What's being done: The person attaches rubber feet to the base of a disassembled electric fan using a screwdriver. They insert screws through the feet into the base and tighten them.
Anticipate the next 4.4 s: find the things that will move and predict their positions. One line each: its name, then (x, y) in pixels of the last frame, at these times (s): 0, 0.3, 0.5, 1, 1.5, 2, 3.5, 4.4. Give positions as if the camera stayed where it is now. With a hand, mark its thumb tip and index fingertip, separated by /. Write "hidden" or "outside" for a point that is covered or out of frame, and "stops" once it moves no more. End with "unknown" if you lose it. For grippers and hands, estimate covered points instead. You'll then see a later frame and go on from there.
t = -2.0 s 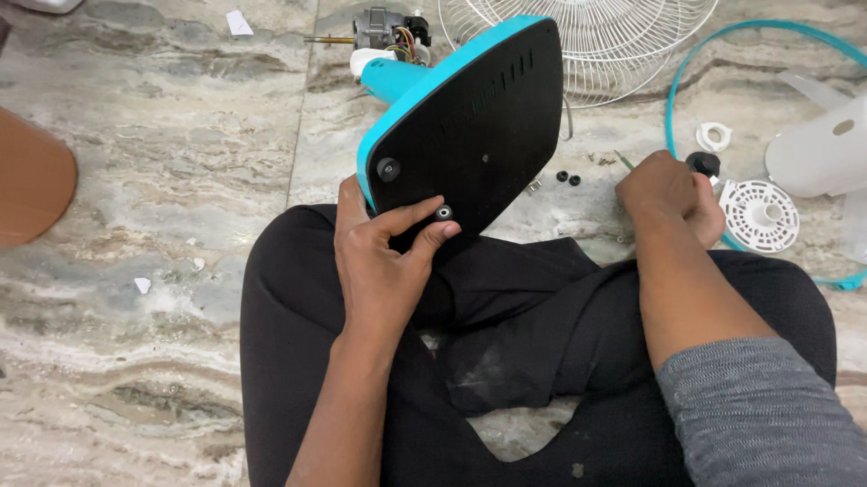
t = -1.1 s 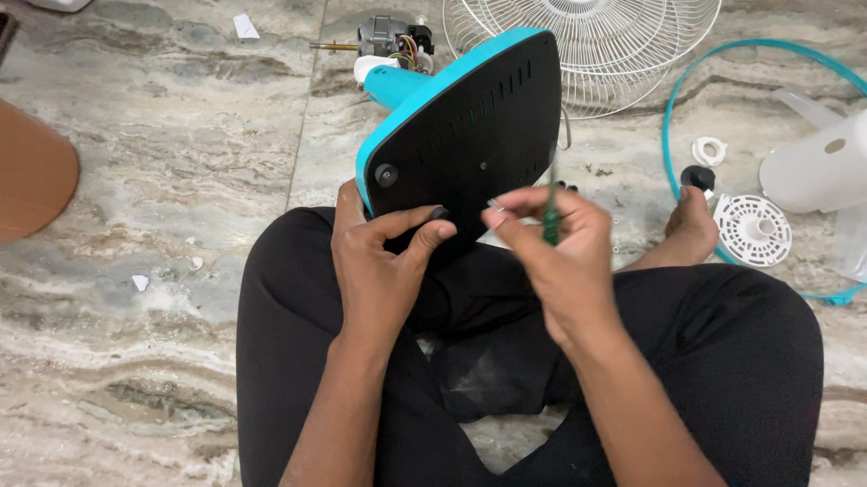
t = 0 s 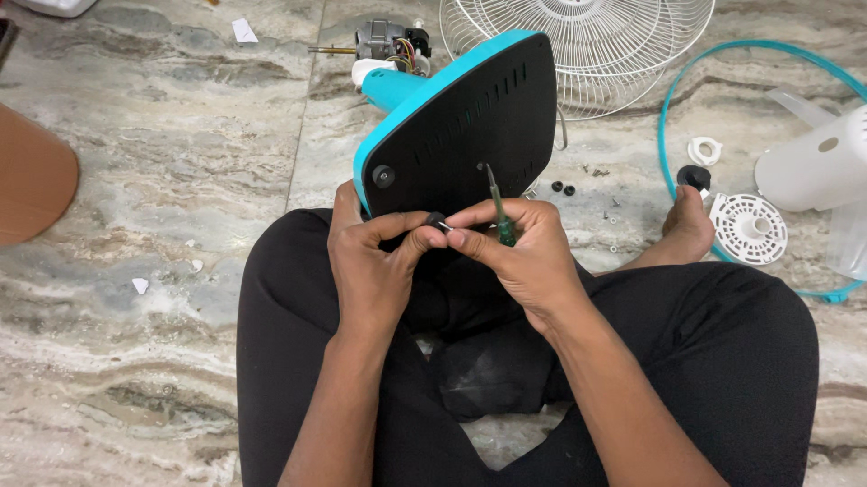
black and turquoise fan base: (462, 143) (469, 147) (467, 147) (468, 146) (469, 146) (470, 147) (458, 142) (444, 115)
green screwdriver: (500, 210) (499, 205) (497, 200) (495, 207) (499, 204) (496, 199) (476, 230) (466, 235)
black rubber foot: (436, 221) (439, 221) (440, 221) (443, 219) (444, 218) (446, 215) (430, 250) (422, 250)
small silver screw: (444, 226) (446, 228) (446, 227) (448, 225) (448, 222) (450, 218) (427, 246) hidden
left hand: (451, 232)/(431, 211) (452, 233)/(436, 210) (447, 229)/(433, 208) (440, 224)/(434, 203) (440, 222)/(433, 205) (443, 221)/(438, 206) (397, 210)/(411, 172) (398, 232)/(410, 164)
right hand: (449, 237)/(450, 224) (450, 237)/(450, 227) (447, 234)/(451, 215) (453, 230)/(461, 224) (448, 231)/(456, 217) (446, 228)/(456, 222) (430, 259)/(434, 244) (424, 255)/(427, 242)

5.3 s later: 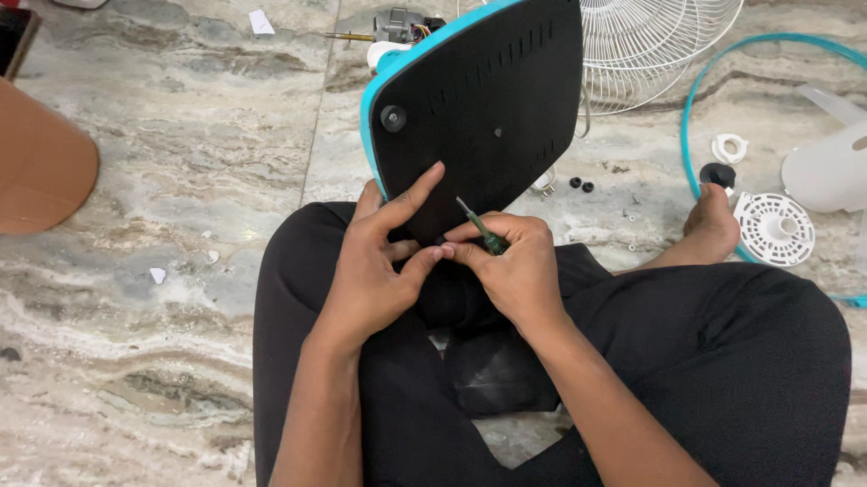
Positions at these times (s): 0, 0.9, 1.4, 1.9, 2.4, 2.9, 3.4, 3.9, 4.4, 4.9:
black and turquoise fan base: (477, 116) (475, 114) (460, 121) (417, 123) (415, 125) (425, 118) (442, 132) (431, 128) stops
green screwdriver: (482, 229) (492, 226) (483, 233) (481, 222) (458, 219) (470, 217) (456, 232) (417, 279) (412, 278) (405, 272)
black rubber foot: (440, 243) (444, 242) (434, 241) (401, 208) (384, 219) (375, 221) (373, 228) (368, 231) stops
left hand: (445, 250)/(445, 167) (448, 247)/(444, 162) (434, 246)/(430, 163) (404, 215)/(394, 146) (387, 221)/(342, 188) (376, 223)/(345, 221) (377, 235)/(372, 176) (371, 239)/(365, 180) stops
right hand: (444, 245)/(449, 237) (447, 248)/(453, 239) (477, 261)/(475, 222) (466, 220)/(465, 208) (443, 219)/(441, 205) (464, 222)/(463, 210) (447, 240)/(450, 220) (413, 284)/(420, 266) (409, 283)/(412, 271) (410, 282)/(401, 268)

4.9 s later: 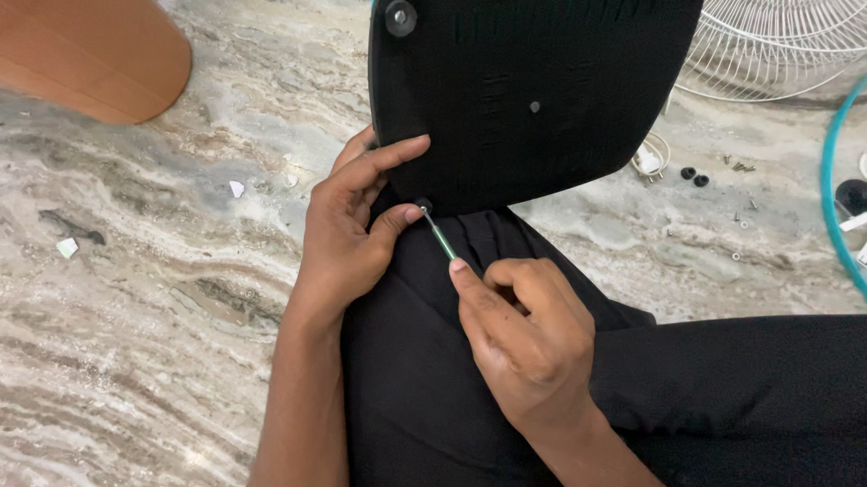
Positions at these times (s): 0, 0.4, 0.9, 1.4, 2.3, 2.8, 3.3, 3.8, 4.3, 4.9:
green screwdriver: (458, 266) (455, 275) (453, 251) (443, 252) (453, 248) (457, 253) (457, 254) (452, 251) (453, 258) (455, 249)
right hand: (463, 278)/(454, 262) (442, 274)/(453, 255) (446, 260)/(469, 235) (436, 279)/(449, 256) (450, 264)/(465, 247) (459, 265)/(471, 253) (456, 265)/(471, 254) (452, 262)/(462, 255) (440, 267)/(463, 254) (448, 260)/(463, 250)

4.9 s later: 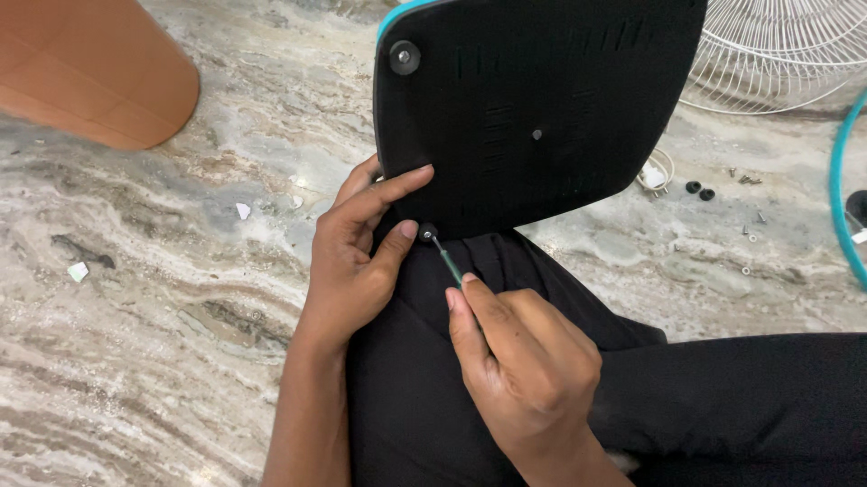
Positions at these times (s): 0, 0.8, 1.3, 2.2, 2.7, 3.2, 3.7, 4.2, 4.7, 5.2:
left hand: (420, 228)/(433, 171) (421, 242)/(436, 169) (432, 241)/(446, 173) (431, 240)/(444, 173) (429, 239)/(439, 173) (433, 236)/(440, 171) (426, 238)/(440, 175) (427, 238)/(434, 174) (426, 236)/(439, 174) (422, 230)/(436, 175)
right hand: (451, 290)/(466, 280) (445, 295)/(460, 275) (461, 267)/(475, 273) (471, 282)/(478, 288) (450, 302)/(469, 307) (458, 305)/(472, 291) (444, 298)/(466, 296) (459, 305)/(467, 277) (440, 293)/(459, 285) (453, 303)/(465, 278)

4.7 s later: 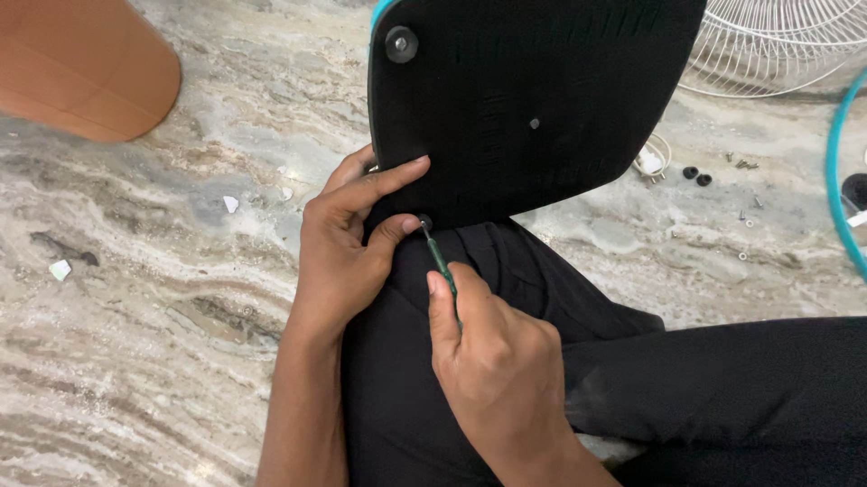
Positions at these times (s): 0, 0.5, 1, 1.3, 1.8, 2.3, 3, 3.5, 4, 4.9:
green screwdriver: (444, 273) (444, 269) (467, 268) (452, 268) (447, 269) (465, 272) (454, 268) (449, 269) (464, 273) (462, 276)
right hand: (432, 281)/(451, 273) (445, 291)/(457, 265) (466, 268)/(469, 272) (437, 292)/(459, 262) (439, 283)/(456, 268) (449, 274)/(469, 260) (452, 284)/(460, 256) (446, 281)/(460, 262) (463, 280)/(473, 269) (481, 286)/(442, 286)

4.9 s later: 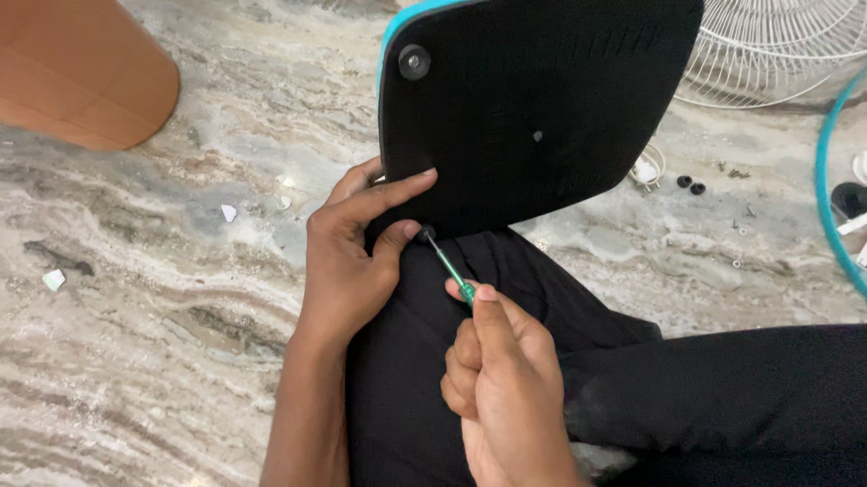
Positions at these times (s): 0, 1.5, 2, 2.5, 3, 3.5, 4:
black and turquoise fan base: (531, 114) (532, 109) (527, 102) (528, 115) (529, 117) (513, 121) (468, 118)
green screwdriver: (462, 284) (467, 294) (501, 271) (522, 255) (678, 200) (680, 178) (658, 194)
left hand: (414, 229)/(433, 175) (409, 230)/(432, 175) (430, 243)/(431, 173) (434, 245)/(430, 180) (436, 243)/(425, 177) (433, 250)/(422, 187) (414, 231)/(392, 157)
right hand: (482, 295)/(441, 295) (496, 297)/(447, 309) (515, 273)/(481, 266) (529, 259)/(504, 254) (663, 221)/(630, 219) (615, 184)/(637, 182) (589, 201)/(613, 195)

